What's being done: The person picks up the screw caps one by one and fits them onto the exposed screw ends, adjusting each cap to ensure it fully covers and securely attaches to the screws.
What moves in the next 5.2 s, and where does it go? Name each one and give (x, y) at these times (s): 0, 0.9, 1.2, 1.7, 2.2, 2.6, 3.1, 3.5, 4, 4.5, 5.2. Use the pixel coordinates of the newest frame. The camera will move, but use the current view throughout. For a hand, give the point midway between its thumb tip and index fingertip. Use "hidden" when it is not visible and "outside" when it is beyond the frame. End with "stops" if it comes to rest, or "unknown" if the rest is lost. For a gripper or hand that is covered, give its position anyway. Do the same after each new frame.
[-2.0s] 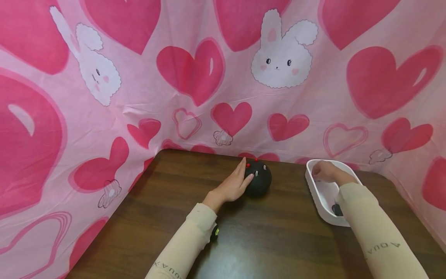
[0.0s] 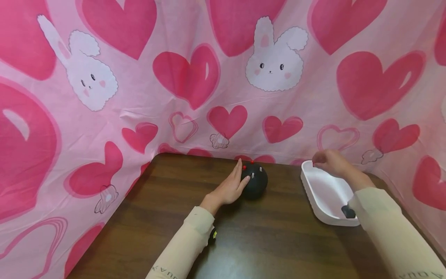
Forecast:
small red screw cap: (314, 165) (309, 161) (305, 159) (299, 157) (293, 156) (288, 155) (283, 155) (280, 154) (274, 154) (268, 159) (264, 164)
right hand: (315, 165) (311, 162) (307, 160) (301, 158) (294, 158) (290, 157) (284, 155) (280, 154) (274, 154) (267, 160) (264, 165)

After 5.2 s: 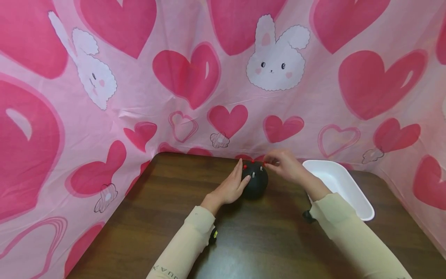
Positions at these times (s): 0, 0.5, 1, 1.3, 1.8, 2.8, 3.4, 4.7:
right hand: (265, 166) (263, 166) (261, 168) (261, 170) (261, 170) (267, 169) (280, 161) (309, 156)

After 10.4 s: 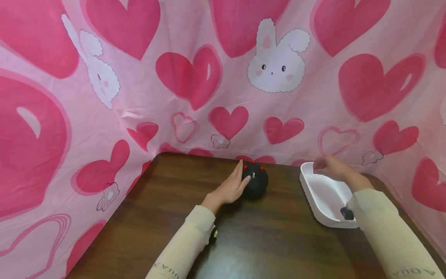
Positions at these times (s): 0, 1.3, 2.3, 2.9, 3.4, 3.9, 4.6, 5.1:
small red screw cap: (314, 171) (304, 165) (290, 161) (280, 163) (274, 164) (268, 167) (264, 168) (258, 171)
right hand: (316, 172) (306, 165) (291, 163) (280, 164) (273, 166) (268, 168) (262, 170) (257, 172)

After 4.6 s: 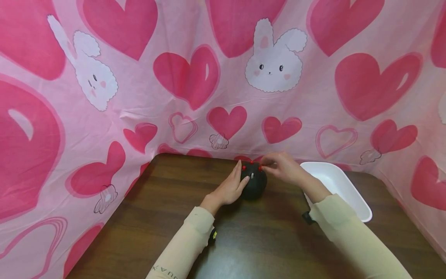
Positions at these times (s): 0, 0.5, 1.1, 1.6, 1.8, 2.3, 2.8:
small red screw cap: (263, 167) (257, 170) (253, 172) (253, 172) (253, 173) (253, 173) hidden
right hand: (261, 169) (256, 171) (253, 174) stops

